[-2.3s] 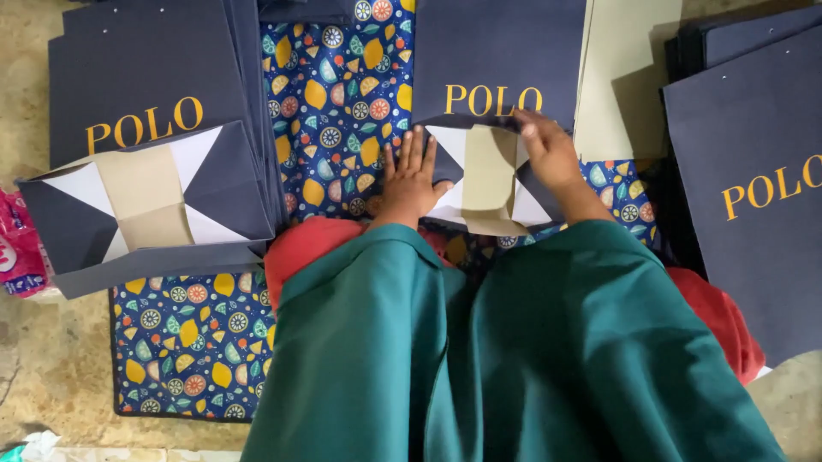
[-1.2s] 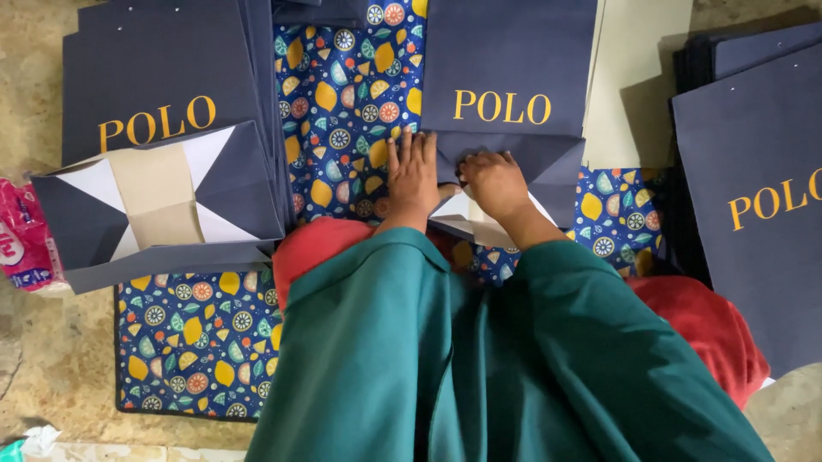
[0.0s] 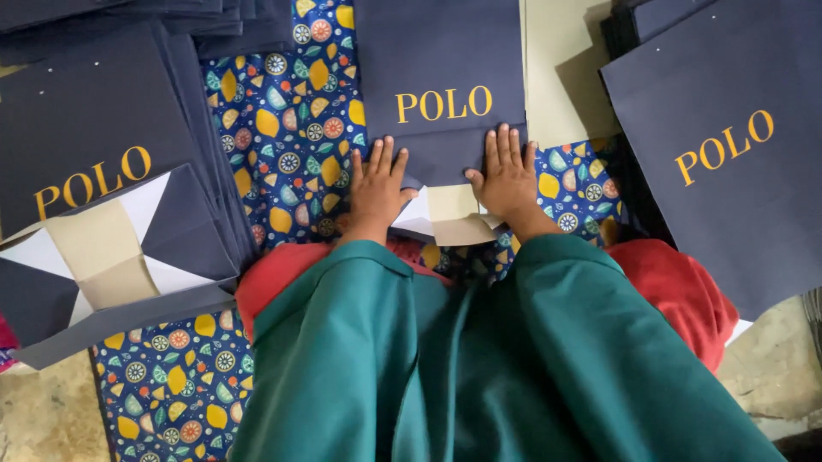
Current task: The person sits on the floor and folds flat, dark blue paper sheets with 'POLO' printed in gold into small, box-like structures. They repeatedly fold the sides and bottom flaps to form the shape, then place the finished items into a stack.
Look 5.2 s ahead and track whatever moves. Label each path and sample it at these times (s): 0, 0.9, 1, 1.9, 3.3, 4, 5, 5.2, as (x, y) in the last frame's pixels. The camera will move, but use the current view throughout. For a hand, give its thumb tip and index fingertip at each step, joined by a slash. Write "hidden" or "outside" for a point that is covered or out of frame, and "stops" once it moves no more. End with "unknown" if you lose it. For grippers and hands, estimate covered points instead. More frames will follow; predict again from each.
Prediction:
left hand: (417, 192)/(405, 150) (419, 182)/(420, 155) (419, 181)/(419, 148) (416, 187)/(426, 153) (422, 185)/(438, 165) (466, 207)/(456, 175) (423, 179)/(413, 152) (422, 178)/(412, 151)
right hand: (467, 169)/(492, 136) (467, 174)/(476, 136) (467, 176)/(476, 135) (476, 163)/(502, 129) (448, 200)/(447, 169) (463, 202)/(468, 165) (491, 176)/(529, 147) (490, 175)/(528, 147)

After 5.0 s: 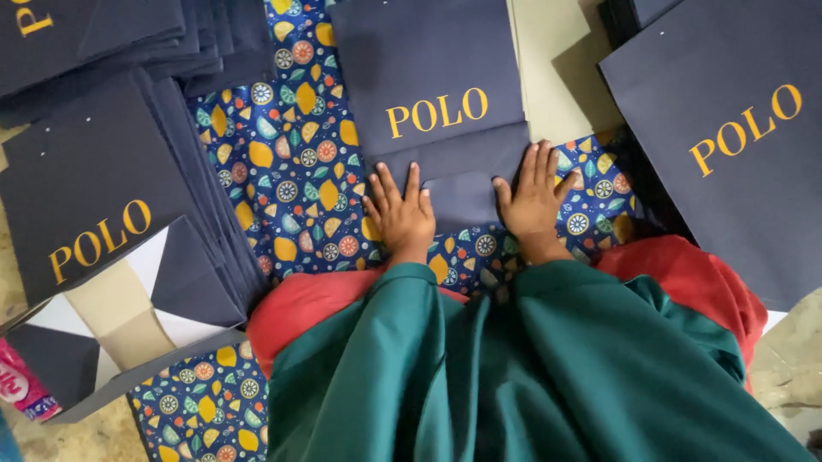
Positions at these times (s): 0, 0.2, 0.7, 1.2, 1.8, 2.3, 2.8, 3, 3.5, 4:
dark blue POLO paper bag: (437, 109) (436, 108) (436, 125) (417, 75) (423, 61) (228, 63) (184, 169) (186, 182) (163, 190) (105, 165)
left hand: (426, 190)/(413, 165) (425, 190)/(412, 164) (417, 214)/(369, 191) (398, 234)/(355, 202) (355, 295)/(321, 263) outside/(71, 461) (219, 326)/(169, 317) (224, 318)/(194, 308) (199, 299)/(137, 295) (339, 305)/(284, 305)
right hand: (497, 180)/(533, 146) (495, 179)/(532, 146) (501, 203)/(544, 174) (521, 214)/(593, 163) (517, 244)/(631, 175) (340, 229)/(379, 157) (186, 244)/(213, 181) (209, 285)/(220, 216) (230, 278)/(253, 223) (586, 201)/(596, 173)

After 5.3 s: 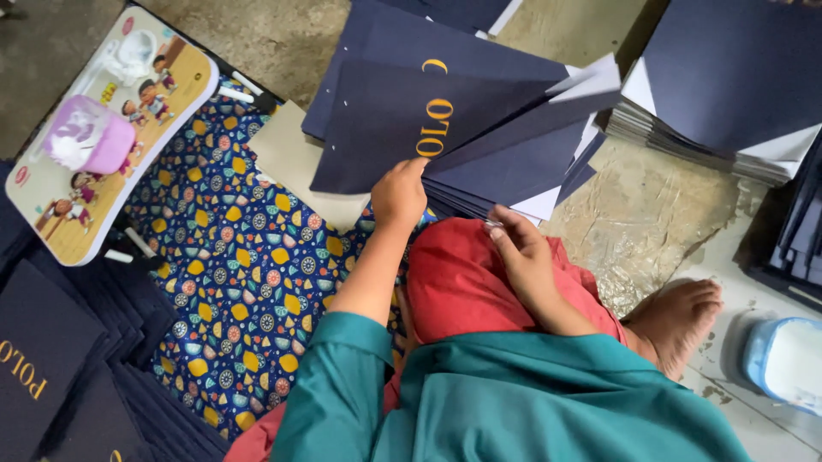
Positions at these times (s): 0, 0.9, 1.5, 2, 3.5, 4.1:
dark blue POLO paper bag: (520, 131) (210, 268) (256, 254) (253, 270) (205, 364) (227, 331)
left hand: (418, 175)/(426, 161) (306, 373)/(299, 367) (237, 366)/(242, 364) (277, 365)/(275, 360) outside (167, 447)/(186, 437)
right hand: (495, 233)/(497, 207) (309, 389)/(290, 367) (312, 305)/(308, 306) (204, 377)/(138, 323) (255, 426)/(221, 353) (264, 433)/(200, 422)

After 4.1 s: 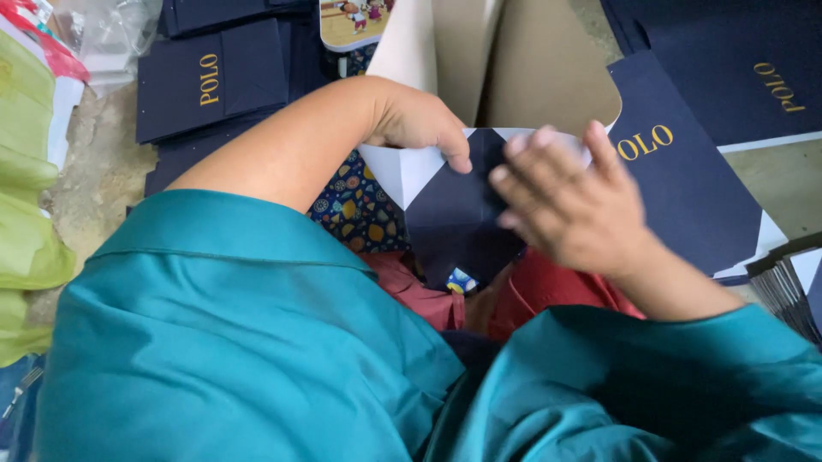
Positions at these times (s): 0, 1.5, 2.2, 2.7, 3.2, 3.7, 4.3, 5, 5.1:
dark blue POLO paper bag: (478, 154) (464, 155) (453, 157) (441, 154) (397, 147) (375, 145) (437, 135) (454, 139) (459, 139)
left hand: (467, 167)/(462, 177) (452, 232)/(437, 171) (444, 221)/(454, 199) (403, 183)/(423, 182) (445, 210)/(429, 178) (424, 183)/(415, 183) (422, 202)/(429, 196) (441, 191)/(444, 190) (425, 191)/(435, 183)
right hand: (497, 220)/(494, 172) (534, 213)/(537, 148) (506, 226)/(503, 182) (516, 223)/(499, 154) (459, 168)/(445, 167) (448, 172)/(426, 175) (456, 183)/(439, 191) (500, 188)/(481, 158) (524, 149)/(505, 109)

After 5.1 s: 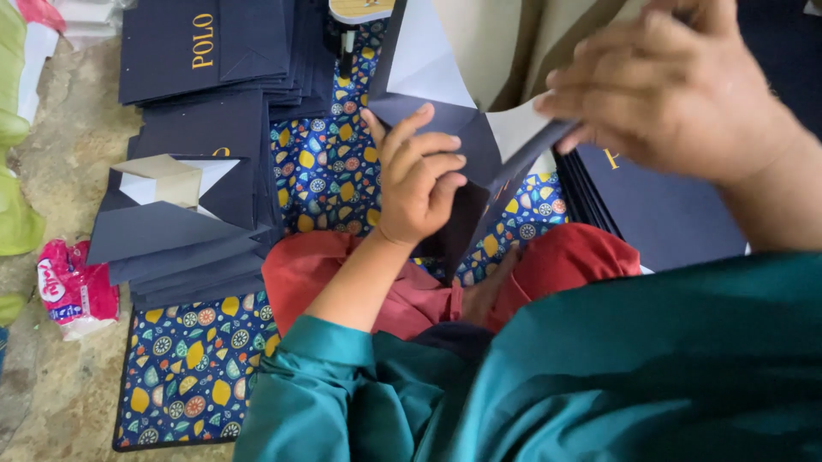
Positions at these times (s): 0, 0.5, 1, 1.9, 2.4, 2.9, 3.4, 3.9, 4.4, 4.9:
dark blue POLO paper bag: (495, 122) (522, 126) (517, 122) (538, 135) (544, 137) (548, 126) (536, 125) (494, 109) (464, 100) (477, 99)
left hand: (455, 175)/(461, 168) (489, 158)/(491, 134) (475, 161)/(487, 154) (502, 178)/(496, 182) (513, 213)/(499, 155) (499, 198)/(492, 172) (425, 118)/(404, 86) (410, 173)/(414, 145) (469, 147)/(475, 107) (506, 154)/(505, 127)
right hand: (563, 139)/(548, 94) (559, 134)/(546, 89) (549, 135)/(544, 110) (576, 136)/(574, 136) (589, 141)/(590, 154) (494, 173)/(505, 191) (492, 266)/(507, 232) (508, 191)/(512, 167) (550, 165)/(581, 124) (538, 185)/(548, 157)

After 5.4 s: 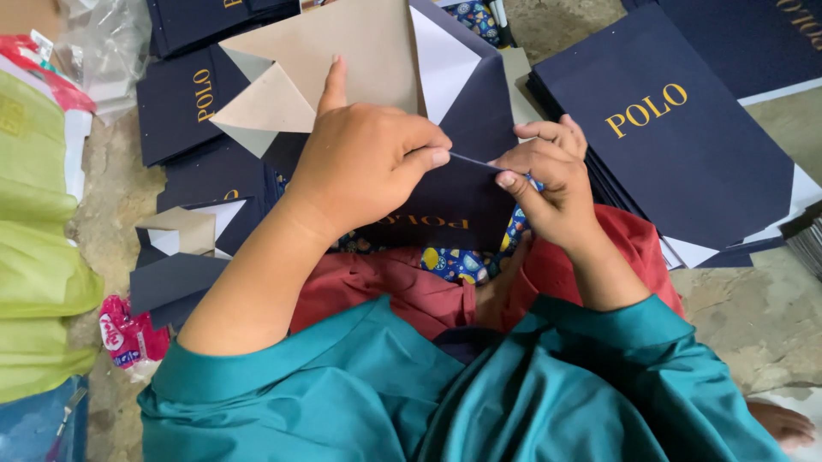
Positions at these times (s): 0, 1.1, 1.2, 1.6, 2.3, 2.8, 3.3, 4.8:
dark blue POLO paper bag: (398, 122) (399, 123) (404, 128) (396, 138) (423, 75) (457, 86) (446, 134) (452, 137)
left hand: (444, 148)/(446, 156) (467, 150)/(447, 154) (474, 153)/(430, 106) (341, 203)/(298, 189) (453, 197)/(455, 178) (427, 139)/(416, 30) (402, 204)/(415, 176) (406, 174)/(403, 184)
right hand: (501, 174)/(494, 177) (524, 170)/(534, 179) (532, 161)/(539, 169) (505, 201)/(528, 166) (438, 182)/(483, 87) (498, 152)/(523, 95) (533, 185)/(546, 135) (553, 130)/(568, 92)

